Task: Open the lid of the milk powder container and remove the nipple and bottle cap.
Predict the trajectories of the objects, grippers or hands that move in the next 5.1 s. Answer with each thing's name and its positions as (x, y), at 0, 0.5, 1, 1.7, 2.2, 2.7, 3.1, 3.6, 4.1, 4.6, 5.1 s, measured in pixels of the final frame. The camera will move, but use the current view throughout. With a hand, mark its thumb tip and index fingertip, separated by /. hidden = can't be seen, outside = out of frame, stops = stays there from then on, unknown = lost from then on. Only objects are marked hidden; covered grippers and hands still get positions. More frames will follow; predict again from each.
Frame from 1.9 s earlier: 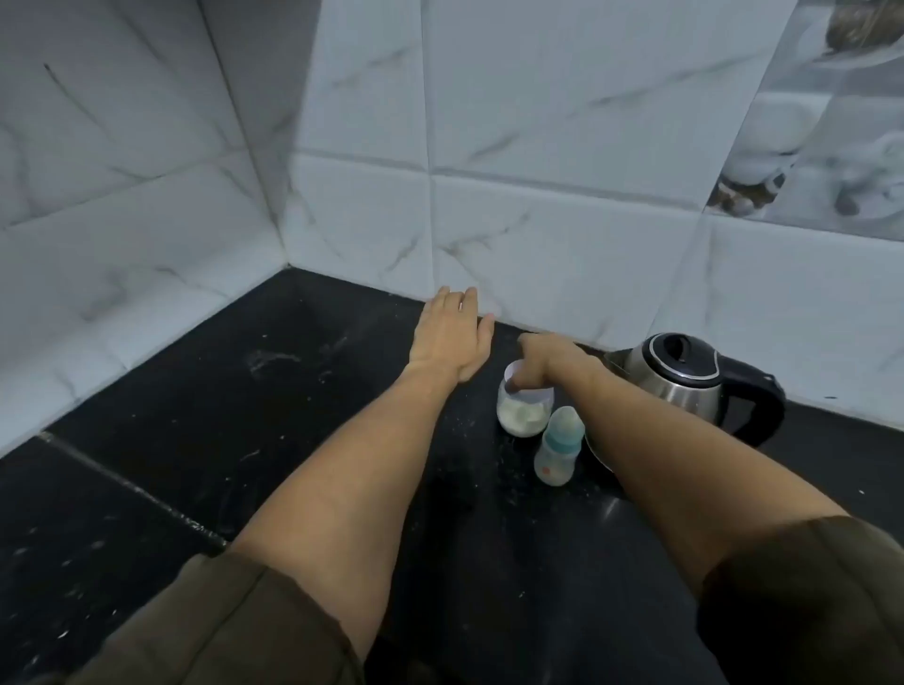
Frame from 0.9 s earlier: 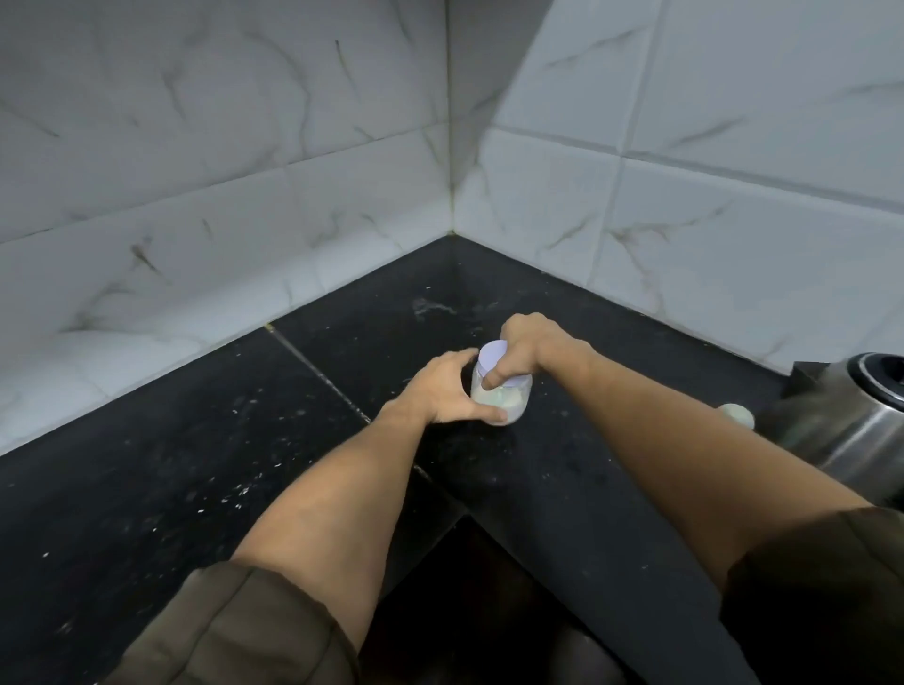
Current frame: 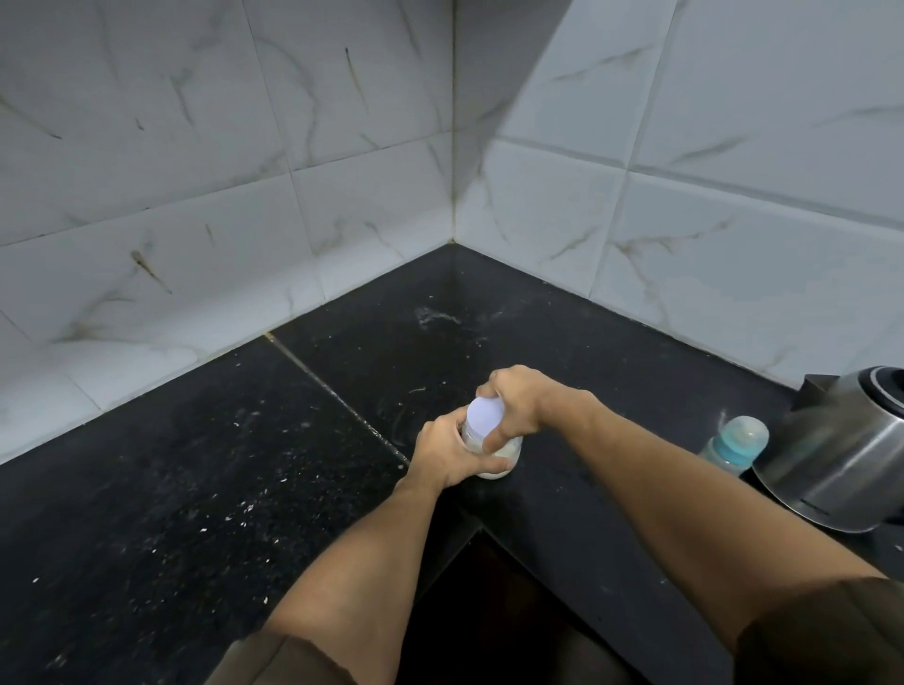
round lavender jar lid: (486, 414) (489, 420) (492, 416) (492, 413) (490, 414) (494, 350) (470, 372) (447, 398) (453, 405) stops
clear baby bottle: (720, 459) (720, 459) (720, 459) (720, 459) (720, 459) (720, 459) (720, 459) (720, 459) (720, 459) (720, 459) (730, 478)
left hand: (508, 468)/(486, 428) (509, 468)/(486, 431) (512, 468)/(488, 427) (509, 468)/(488, 429) (511, 469)/(489, 430) (500, 486)/(463, 405) (398, 384)/(384, 386) (389, 372)/(380, 382) (485, 319)/(475, 315) (643, 377)/(633, 343) (706, 452)/(679, 395)
right hand: (486, 449)/(486, 407) (498, 457)/(467, 390) (500, 449)/(476, 372) (479, 440)/(483, 364) (487, 442)/(478, 385) (485, 362)/(493, 330) (475, 391)/(484, 379) (472, 411)/(464, 401) (534, 357)/(531, 348) (705, 377)/(704, 360) (732, 453)/(729, 422)

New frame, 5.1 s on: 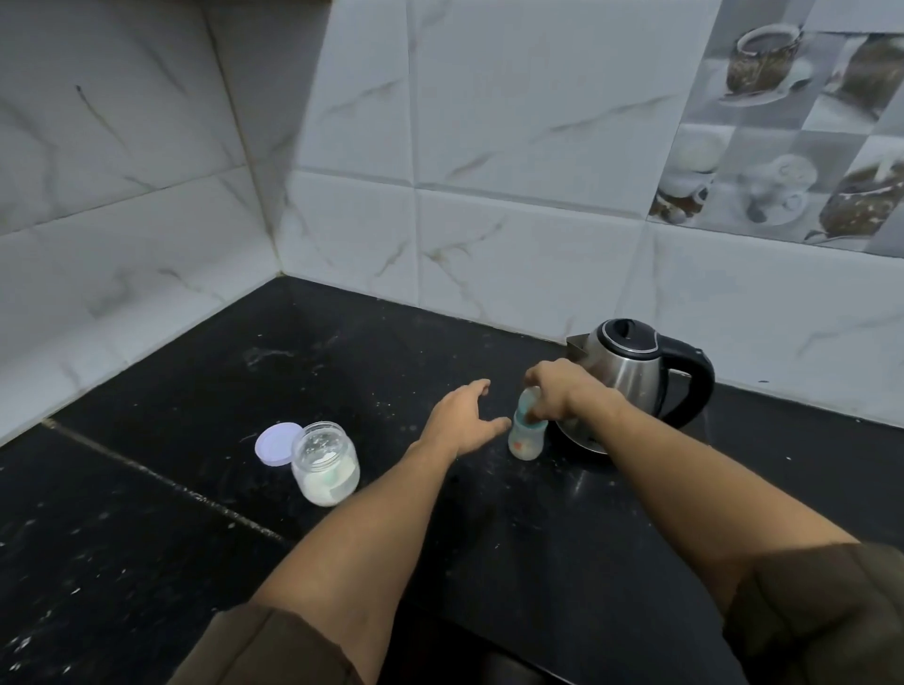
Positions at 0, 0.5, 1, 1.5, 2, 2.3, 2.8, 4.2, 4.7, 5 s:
clear baby bottle: (527, 438) (451, 434) (440, 436) (442, 424) (452, 438) (449, 441) (439, 434) (437, 408) (433, 420) (430, 410)
clear dome bottle cap: (531, 400) (466, 382) (460, 385) (510, 416) (530, 492) (531, 507) stops
bottle nipple with teal ring: (530, 415) (459, 400) (448, 405) (444, 388) (461, 399) (460, 400) (444, 394) (437, 360) (439, 378) (430, 368)
left hand: (507, 421)/(483, 378) (484, 417)/(462, 401) (469, 422)/(457, 404) (469, 402)/(447, 392) (483, 412)/(459, 398) (482, 416)/(459, 402) (466, 417)/(453, 398) (460, 395)/(441, 379) (455, 418)/(447, 393) (456, 404)/(438, 382)
right hand: (529, 416)/(526, 390) (461, 398)/(462, 387) (454, 406)/(453, 388) (510, 433)/(512, 407) (541, 503)/(538, 489) (533, 529)/(535, 498) (433, 404)/(459, 396) (413, 377)/(444, 363) (439, 402)/(424, 381) (425, 384)/(434, 353)

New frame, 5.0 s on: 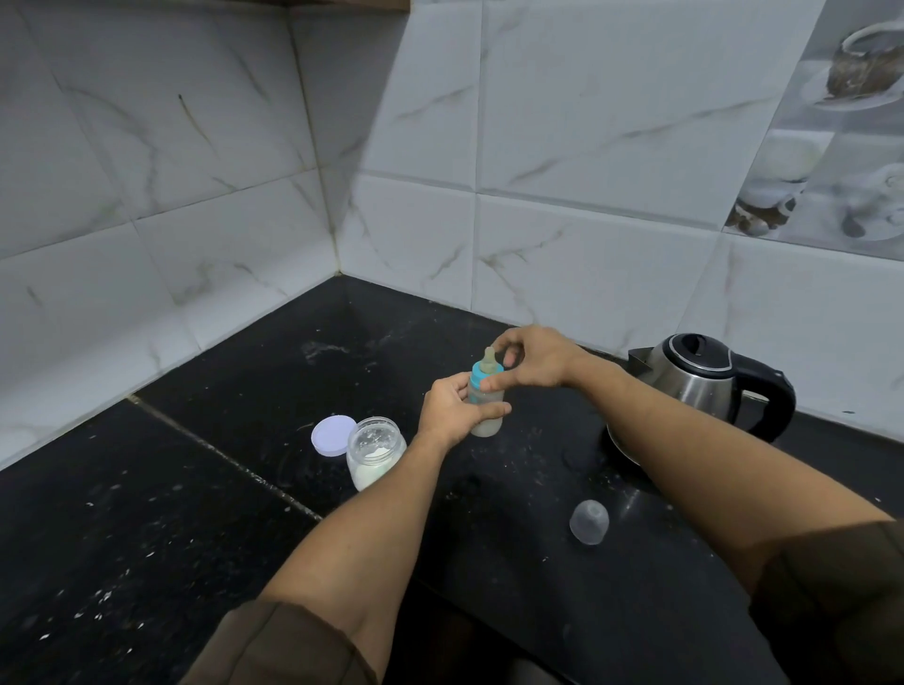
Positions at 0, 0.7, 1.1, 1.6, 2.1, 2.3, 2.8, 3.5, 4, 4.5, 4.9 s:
clear baby bottle: (486, 414) (482, 408) (483, 409) (481, 409) (481, 412) (481, 410) (484, 411) (469, 421) (467, 450) (471, 458) (470, 465)
bottle nipple with teal ring: (487, 371) (482, 367) (482, 370) (482, 367) (483, 370) (484, 370) (487, 371) (531, 407) (552, 478) (556, 485) (553, 489)
left hand: (510, 410)/(492, 386) (504, 409)/(485, 386) (504, 409)/(488, 388) (503, 408)/(485, 385) (505, 413)/(488, 387) (505, 413)/(487, 388) (509, 414)/(490, 389) (490, 429)/(474, 409) (490, 459)/(470, 435) (497, 469)/(471, 442) (469, 367)/(437, 348)
right hand: (481, 387)/(491, 357) (469, 388)/(477, 368) (471, 388)/(474, 321) (470, 384)/(472, 324) (473, 381)/(470, 328) (477, 382)/(472, 337) (480, 384)/(482, 349) (531, 425)/(532, 401) (558, 487)/(556, 465) (545, 490)/(550, 453) (526, 415)/(527, 416)

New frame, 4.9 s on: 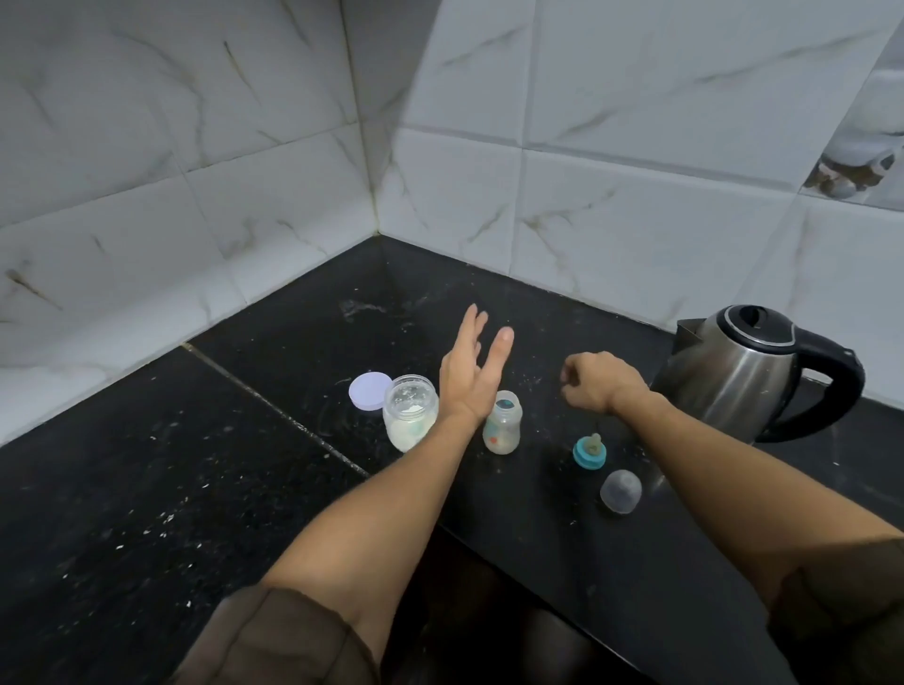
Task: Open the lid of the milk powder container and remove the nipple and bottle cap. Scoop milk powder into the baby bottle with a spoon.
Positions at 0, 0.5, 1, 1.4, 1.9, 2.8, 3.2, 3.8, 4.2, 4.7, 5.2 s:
glass jar of milk powder: (411, 414) (411, 414) (407, 418) (408, 417) (389, 369) (393, 339) (386, 330) (391, 329) (402, 360) (401, 391) (400, 392)
small pale green measuring scoop: hidden hidden hidden hidden (399, 362) (398, 336) (393, 323) (397, 328) (408, 335) (433, 336) (478, 310)
left hand: (508, 328)/(475, 309) (373, 355)/(378, 326) (406, 443)/(412, 392) (414, 439)/(412, 387) (410, 396)/(391, 349) (419, 365)/(385, 320) (415, 355)/(375, 315) (420, 355)/(380, 315) (425, 373)/(391, 341) (425, 403)/(396, 369) (498, 381)/(418, 299)
right hand: (561, 381)/(563, 382) (434, 346)/(426, 356) (419, 396)/(425, 394) (423, 405)/(426, 395) (413, 364)/(416, 358) (427, 337)/(433, 339) (416, 323)/(424, 332) (417, 326)/(427, 333) (428, 335)/(437, 342) (455, 339)/(456, 342) (500, 317)/(501, 321)

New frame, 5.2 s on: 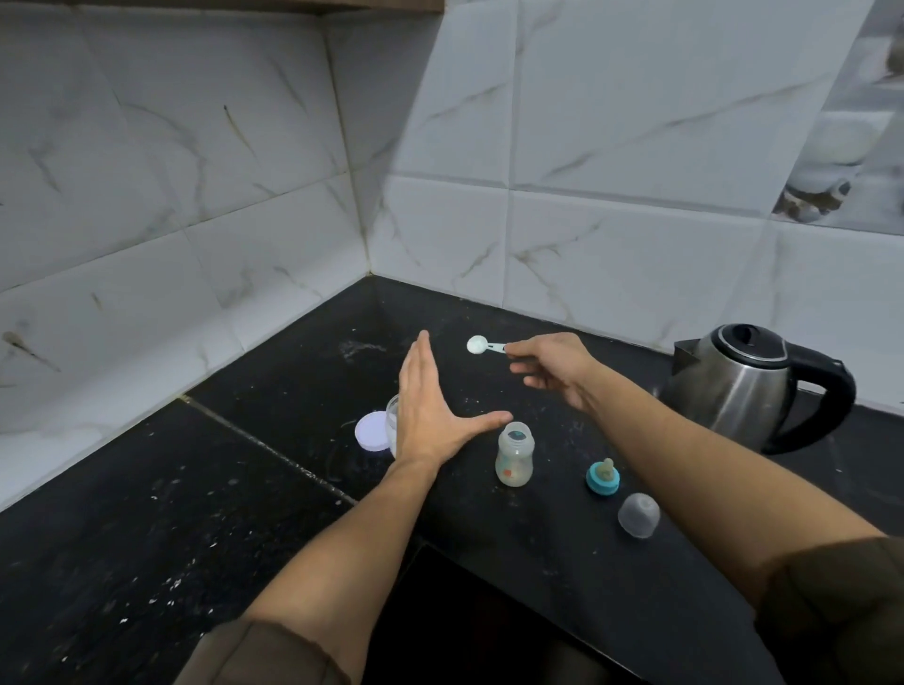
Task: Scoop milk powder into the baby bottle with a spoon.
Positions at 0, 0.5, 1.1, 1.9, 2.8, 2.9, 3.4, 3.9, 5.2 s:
clear baby bottle: (516, 455) (514, 454) (520, 425) (533, 400) (516, 434) (512, 444) stops
small pale green measuring scoop: (484, 345) (536, 367) (537, 376) (546, 364) (540, 365) (537, 369) (525, 353) (438, 378) (414, 412)
left hand: (512, 413)/(426, 338) (542, 476)/(495, 425) (541, 434)/(515, 411) (551, 406)/(526, 378) (532, 449)/(509, 420) (527, 460)/(506, 429) (537, 426)/(471, 381) (340, 315)/(348, 327) (373, 302)/(379, 307)
right hand: (507, 350)/(508, 354) (560, 373)/(559, 376) (564, 380)/(566, 388) (575, 378)/(580, 376) (567, 370)/(568, 382) (564, 372)/(565, 385) (551, 354)/(549, 365) (451, 367)/(460, 372) (443, 335)/(449, 340)

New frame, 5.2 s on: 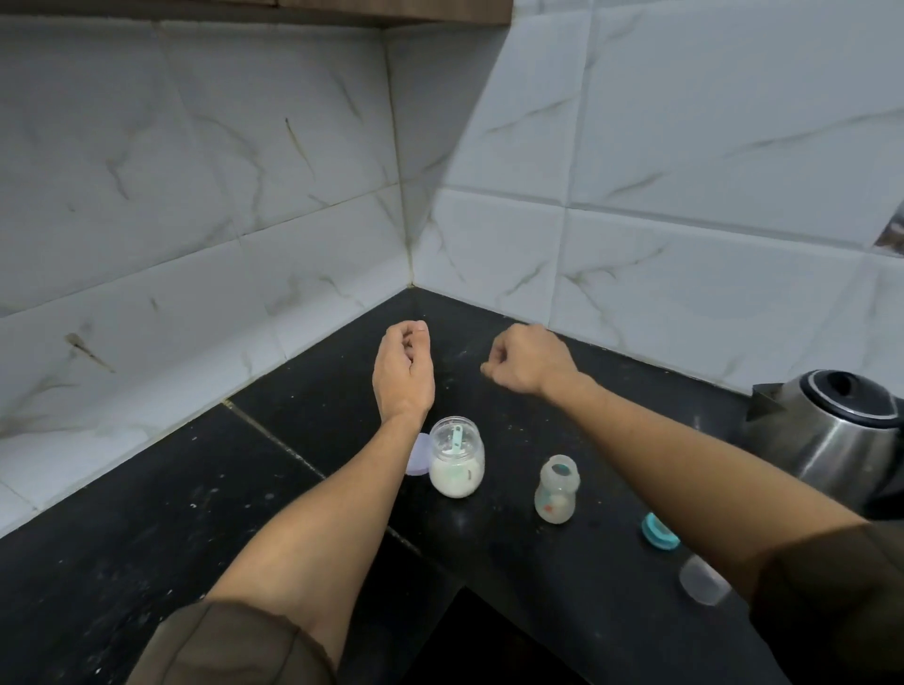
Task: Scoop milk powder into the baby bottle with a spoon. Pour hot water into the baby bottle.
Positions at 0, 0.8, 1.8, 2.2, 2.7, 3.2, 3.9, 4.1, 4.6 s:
clear baby bottle: (557, 490) (557, 490) (557, 490) (557, 490) (559, 491) (572, 446) (581, 389) (578, 391) (576, 395)
steel electric kettle with black handle: (819, 443) (819, 443) (833, 462) (808, 409) (729, 398) (711, 400) (693, 379) (693, 383) (701, 390)
left hand: (427, 325)/(431, 330) (805, 381)/(769, 412) (687, 374)/(674, 373) (554, 434)/(555, 409) (580, 530)/(543, 475) (596, 453)/(575, 435) (604, 397)/(586, 378) (599, 400)/(585, 378) (597, 406)/(583, 382)
right hand: (496, 362)/(503, 368) (895, 391)/outside outside outside (841, 319)/(863, 370) (788, 315)/(826, 357) (741, 289)/(785, 315) (732, 291)/(774, 316) (724, 290)/(761, 319)

